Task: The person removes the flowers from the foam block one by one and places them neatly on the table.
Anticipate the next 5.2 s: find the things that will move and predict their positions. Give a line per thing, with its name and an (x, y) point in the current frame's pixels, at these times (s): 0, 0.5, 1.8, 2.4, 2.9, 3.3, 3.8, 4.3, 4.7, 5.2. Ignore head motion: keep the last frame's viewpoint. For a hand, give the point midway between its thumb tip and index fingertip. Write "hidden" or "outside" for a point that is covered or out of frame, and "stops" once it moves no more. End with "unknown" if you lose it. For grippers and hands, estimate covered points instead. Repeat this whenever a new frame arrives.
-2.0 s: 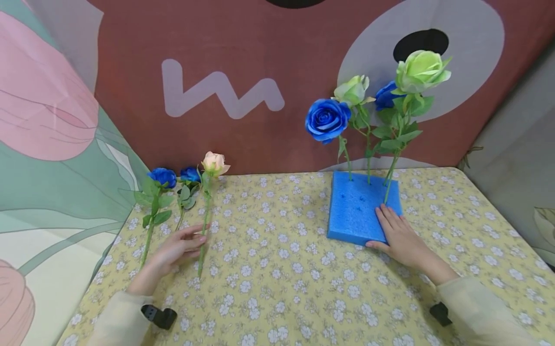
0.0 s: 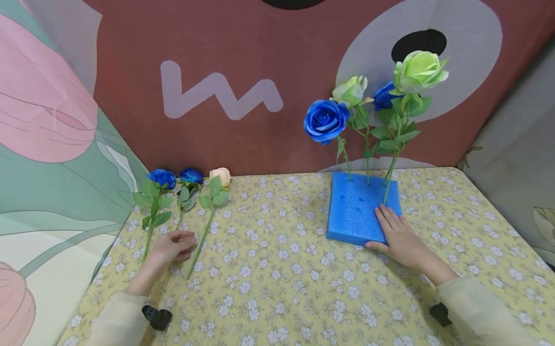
open blue rose: (335, 136) (335, 136) (335, 136) (335, 136) (335, 136) (335, 136) (335, 136) (331, 147) (317, 166) (293, 162)
left hand: (197, 238) (208, 224) (295, 193) (310, 186) (323, 182) (330, 178) (338, 179) (346, 175) (345, 177) (333, 175)

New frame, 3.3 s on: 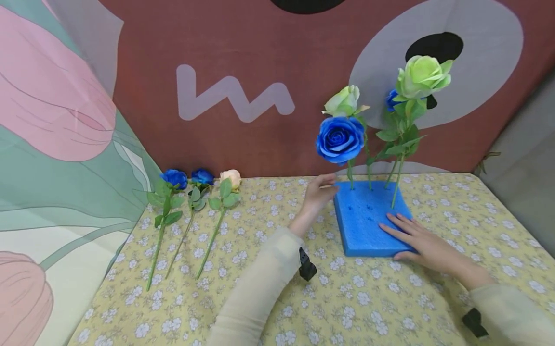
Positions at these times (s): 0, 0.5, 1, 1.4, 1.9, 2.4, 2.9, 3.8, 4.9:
open blue rose: (345, 152) (345, 152) (343, 153) (330, 172) (305, 167) (305, 154) (293, 148) stops
left hand: (340, 181) (349, 182) (357, 178) (355, 181) (344, 179) (340, 175) (331, 175) stops

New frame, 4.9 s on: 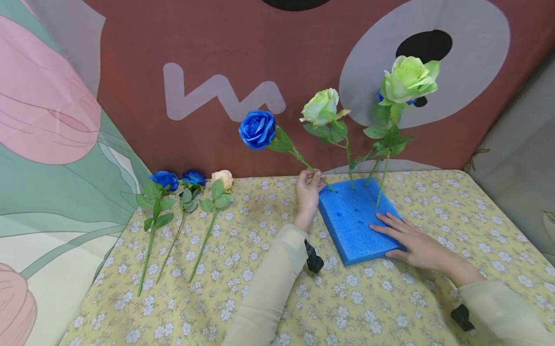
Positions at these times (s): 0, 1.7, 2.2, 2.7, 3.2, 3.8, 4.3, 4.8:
open blue rose: (284, 147) hidden (224, 146) (226, 153) (229, 159) (231, 165) (237, 174) (242, 189)
right hand: (379, 241) (366, 238) (365, 239) (365, 242) (370, 242) stops

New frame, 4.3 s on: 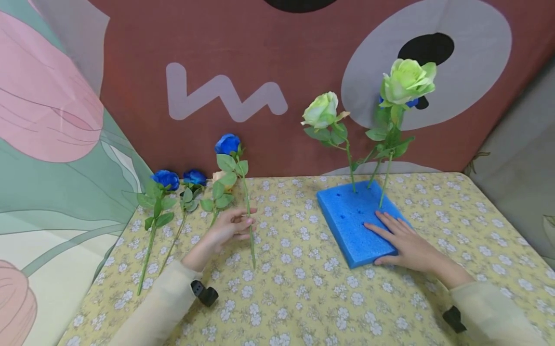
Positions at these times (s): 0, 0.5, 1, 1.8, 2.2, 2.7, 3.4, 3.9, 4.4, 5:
open blue rose: (239, 174) (244, 189) (245, 193) (247, 200) stops
left hand: (255, 215) (252, 227) (250, 231) (247, 236) (249, 237) (247, 232) (281, 210) (304, 202) (322, 196) (335, 186)

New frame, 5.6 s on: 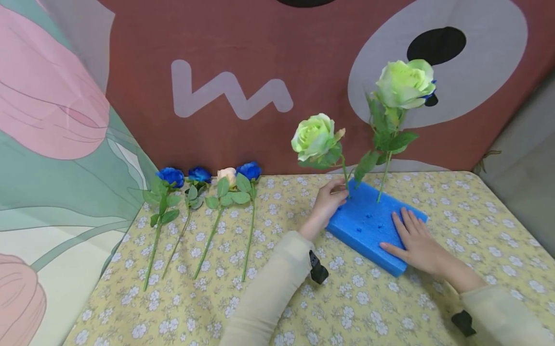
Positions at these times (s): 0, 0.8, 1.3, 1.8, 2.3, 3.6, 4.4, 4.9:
small pale green rose: (329, 155) (302, 162) (292, 169) (277, 172) (277, 175) (274, 165) (276, 181) (278, 189)
left hand: (351, 186) (343, 186) (341, 187) (333, 186) (329, 184) (311, 200) (296, 224) (292, 230)

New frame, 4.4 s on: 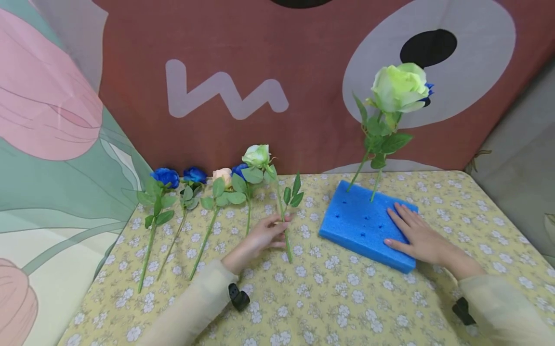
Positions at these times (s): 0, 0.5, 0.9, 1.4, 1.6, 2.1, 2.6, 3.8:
small pale green rose: (271, 181) (274, 189) (274, 194) (275, 200) stops
left hand: (292, 223) (288, 230) (284, 233) (278, 235) (277, 237) (277, 240) (275, 238) (326, 194)

